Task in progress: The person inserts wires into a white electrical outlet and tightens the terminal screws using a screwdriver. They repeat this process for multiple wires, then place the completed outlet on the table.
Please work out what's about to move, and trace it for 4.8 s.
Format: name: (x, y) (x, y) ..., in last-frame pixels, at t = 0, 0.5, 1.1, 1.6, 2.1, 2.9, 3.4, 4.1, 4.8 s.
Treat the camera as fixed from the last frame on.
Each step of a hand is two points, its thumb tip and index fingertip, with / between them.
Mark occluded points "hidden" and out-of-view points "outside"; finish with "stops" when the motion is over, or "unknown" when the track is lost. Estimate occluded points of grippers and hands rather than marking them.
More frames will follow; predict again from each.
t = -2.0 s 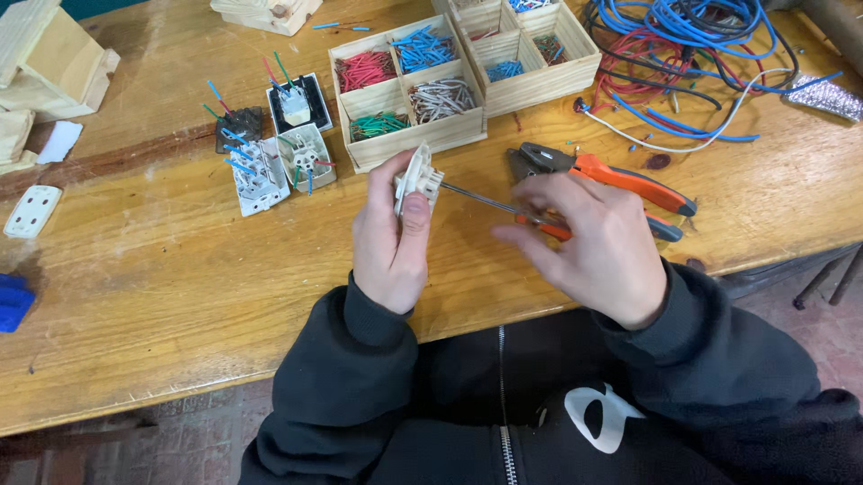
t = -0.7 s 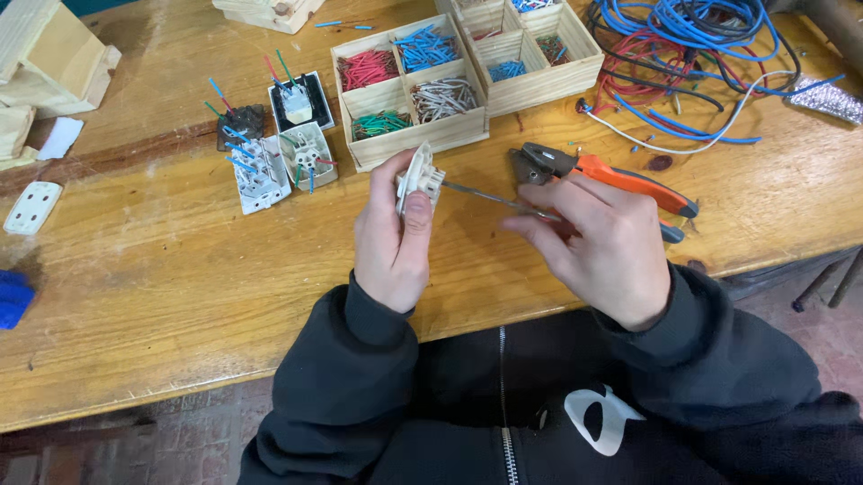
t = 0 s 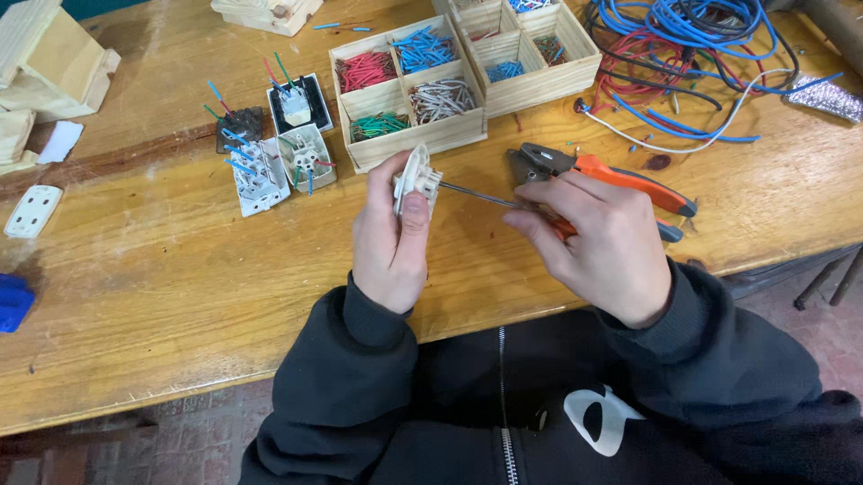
white triple switch outlet module: (417, 179) (421, 181) (427, 187) (421, 184) (425, 190) (427, 188) (380, 185) (412, 191) (421, 192)
orange-handled screwdriver: (523, 207) (524, 215) (525, 221) (527, 223) (529, 227) (533, 230) (528, 202) (498, 214) (505, 230)
left hand: (417, 193)/(416, 158) (421, 196)/(419, 157) (429, 199)/(429, 163) (418, 197)/(418, 161) (422, 209)/(424, 163) (424, 209)/(425, 161) (350, 169)/(379, 145) (392, 189)/(406, 155) (414, 194)/(409, 154)
right hand: (506, 214)/(518, 198) (505, 228)/(510, 206) (505, 233)/(503, 210) (490, 248)/(495, 208) (511, 241)/(506, 221) (506, 240)/(499, 213) (529, 206)/(512, 182) (508, 221)/(505, 212) (484, 225)/(488, 201)

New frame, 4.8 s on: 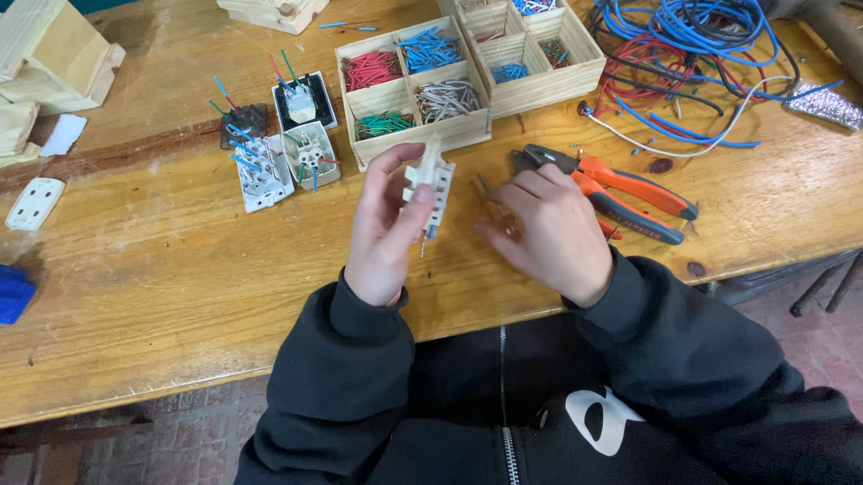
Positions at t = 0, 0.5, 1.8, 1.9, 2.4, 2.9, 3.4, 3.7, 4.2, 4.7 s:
white triple switch outlet module: (427, 189) (457, 199) (460, 186) (460, 186) (459, 186) (470, 194) (479, 199) stops
left hand: (421, 190)/(416, 151) (493, 236)/(448, 161) (439, 185)/(432, 155) (438, 185)/(431, 154) (439, 184)/(432, 152) (451, 194)/(440, 163) (460, 198)/(452, 163) (460, 197)/(453, 165) (459, 199)/(447, 174) (463, 204)/(449, 171)
right hand: (488, 223)/(493, 200) (460, 237)/(475, 210) (474, 218)/(467, 186) (475, 215)/(466, 185) (475, 209)/(464, 183) (484, 201)/(476, 202) (499, 184)/(489, 214) (495, 185)/(488, 206) (484, 196)/(482, 205) (489, 198)/(486, 208)

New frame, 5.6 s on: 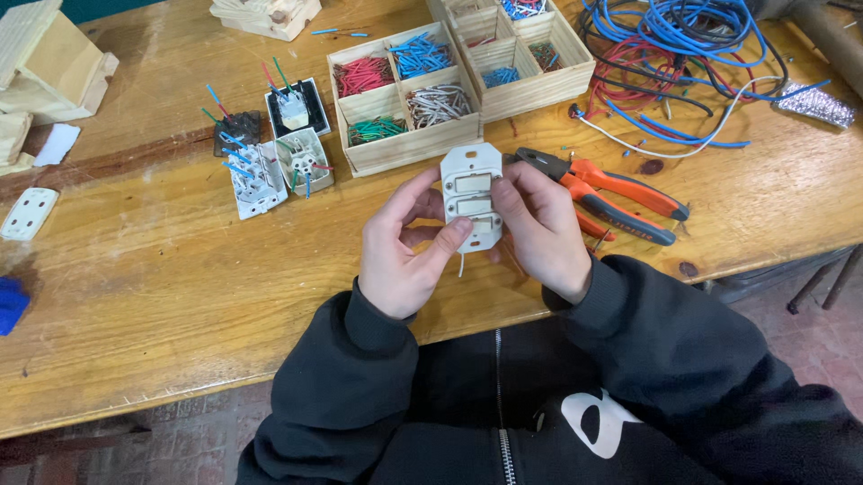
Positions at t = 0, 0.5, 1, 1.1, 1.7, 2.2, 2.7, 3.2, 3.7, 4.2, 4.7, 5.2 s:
white triple switch outlet module: (472, 197) (471, 192) (459, 191) (459, 191) (453, 190) (457, 185) (451, 194) (437, 194) (444, 205) (438, 205) (450, 194) (440, 191)
left hand: (470, 220)/(446, 167) (462, 211)/(438, 170) (466, 211)/(450, 171) (473, 216)/(450, 169) (428, 195)/(449, 168) (430, 194)/(432, 171) (470, 218)/(444, 172) (421, 195)/(431, 163) (429, 197)/(443, 166) (406, 195)/(443, 173) (459, 209)/(438, 167) (448, 205)/(414, 163)
right hand: (498, 184)/(480, 197) (492, 188)/(479, 188) (476, 207)/(477, 185) (479, 209)/(479, 188) (478, 205)/(474, 193) (476, 212)/(481, 177) (461, 223)/(466, 184) (463, 223)/(460, 180) (457, 237)/(464, 180) (456, 237)/(462, 185) (454, 240)/(466, 180) (473, 207)/(478, 165)

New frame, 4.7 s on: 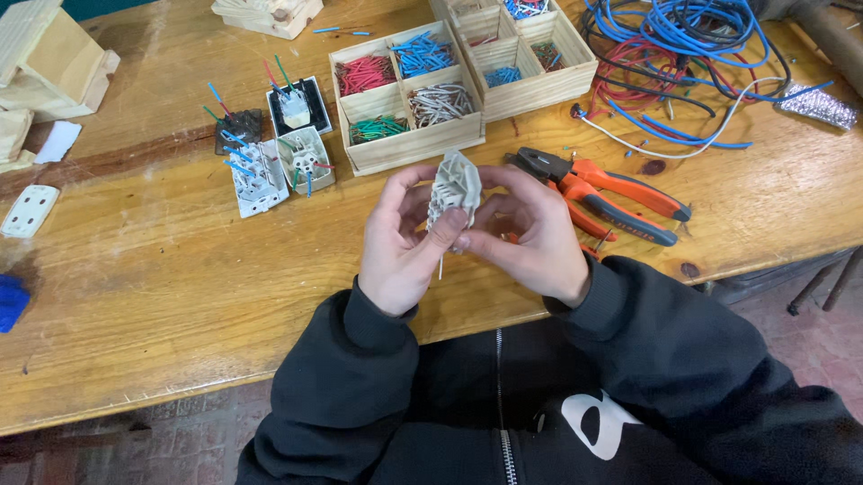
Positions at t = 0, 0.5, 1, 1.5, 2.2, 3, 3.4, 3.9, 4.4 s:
white triple switch outlet module: (453, 193) (443, 189) (427, 204) (368, 224) (155, 260) (142, 219) (147, 206) stops
left hand: (461, 208)/(440, 166) (450, 204)/(416, 162) (454, 210)/(428, 167) (426, 220)/(404, 176) (39, 250)/(57, 269) (125, 219)/(133, 241) (133, 218)/(144, 239) (143, 215)/(154, 228) (206, 193)/(205, 199)
right hand: (456, 239)/(468, 179) (475, 206)/(480, 164) (450, 246)/(469, 173) (436, 248)/(444, 178) (297, 240)/(281, 183) (216, 214)/(234, 177) (208, 200)/(228, 160) (211, 209)/(252, 187) (244, 192)/(233, 173)

